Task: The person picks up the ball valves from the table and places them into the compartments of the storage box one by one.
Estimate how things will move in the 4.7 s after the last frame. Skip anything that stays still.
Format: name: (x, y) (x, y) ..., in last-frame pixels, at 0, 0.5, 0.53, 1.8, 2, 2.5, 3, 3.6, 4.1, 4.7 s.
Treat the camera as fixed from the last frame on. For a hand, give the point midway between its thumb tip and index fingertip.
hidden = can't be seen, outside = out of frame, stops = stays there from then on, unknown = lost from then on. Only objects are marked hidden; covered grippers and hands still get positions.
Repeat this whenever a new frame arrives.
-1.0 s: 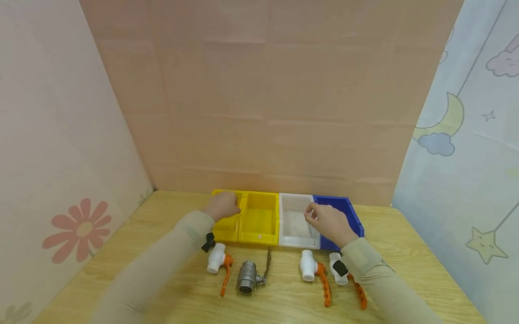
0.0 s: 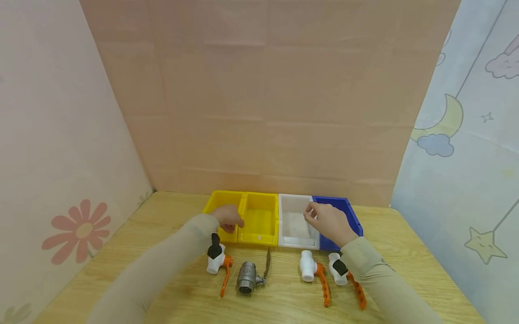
right hand: (311, 218) (309, 217) (310, 217) (335, 242) (341, 252) (345, 264) (342, 263) (342, 267) (343, 273) (342, 273)

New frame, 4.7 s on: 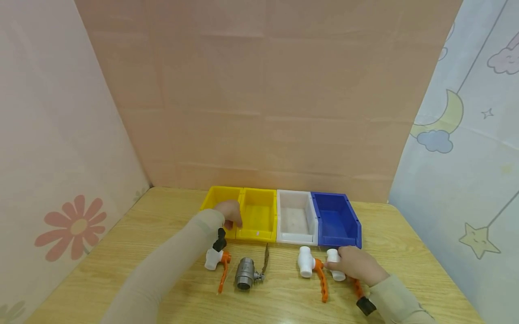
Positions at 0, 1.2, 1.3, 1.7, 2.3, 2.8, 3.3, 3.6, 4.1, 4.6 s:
white ball valve with orange handle: (341, 268) (341, 256) (342, 252) (339, 234) (335, 213) (335, 208) (332, 208) (332, 211) (332, 216) (330, 218)
right hand: (337, 269) (340, 257) (340, 253) (338, 236) (336, 214) (334, 209) (330, 207) (330, 210) (332, 216) (331, 219)

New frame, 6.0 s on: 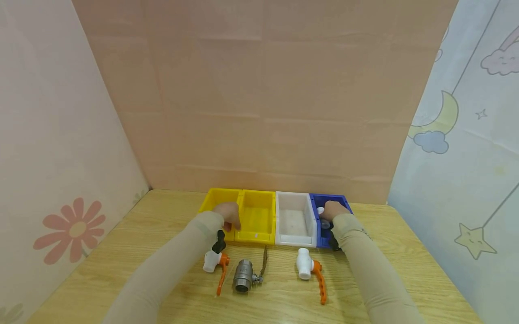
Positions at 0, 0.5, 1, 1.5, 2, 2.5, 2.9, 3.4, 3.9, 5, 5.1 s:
right hand: (328, 220) (329, 221) (329, 221) (331, 216) (331, 207) (323, 207) (315, 219) (315, 247) (313, 263) (308, 270) (308, 270)

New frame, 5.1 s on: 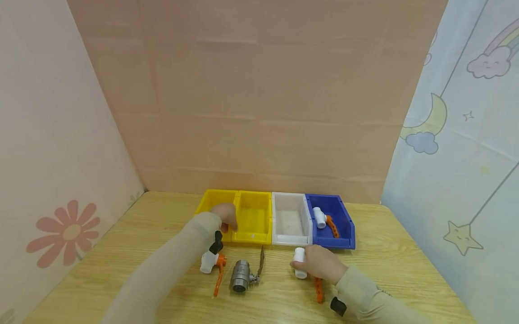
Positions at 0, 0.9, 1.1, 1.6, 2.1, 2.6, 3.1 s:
white ball valve with orange handle: (305, 266) (304, 265) (304, 260) (303, 247) (298, 230) (295, 209) (295, 201)
right hand: (303, 269) (303, 267) (304, 264) (301, 250) (299, 235) (294, 212) (294, 203)

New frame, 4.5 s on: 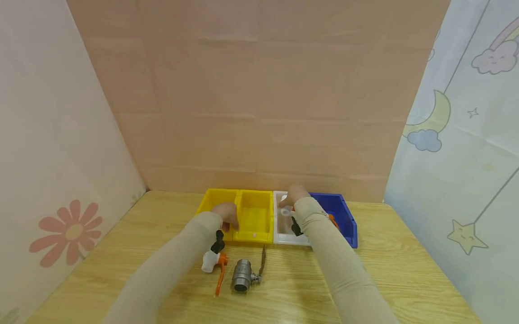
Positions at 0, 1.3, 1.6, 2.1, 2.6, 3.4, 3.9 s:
right hand: (287, 207) (285, 217) (284, 217) (285, 216) (284, 217) (284, 214) (288, 210)

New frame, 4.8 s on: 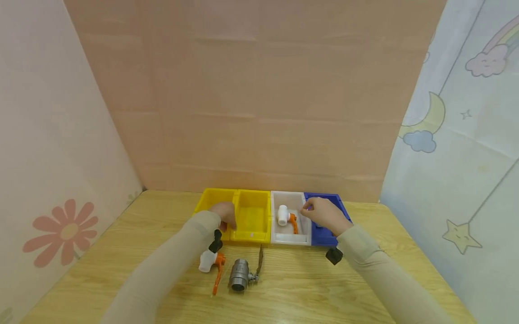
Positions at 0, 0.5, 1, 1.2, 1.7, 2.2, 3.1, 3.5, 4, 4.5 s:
left hand: (237, 230) (236, 231) (236, 230) (236, 231) (236, 230) (236, 230) (246, 218) (263, 242) (260, 274) (258, 284)
right hand: (306, 214) (319, 229) stops

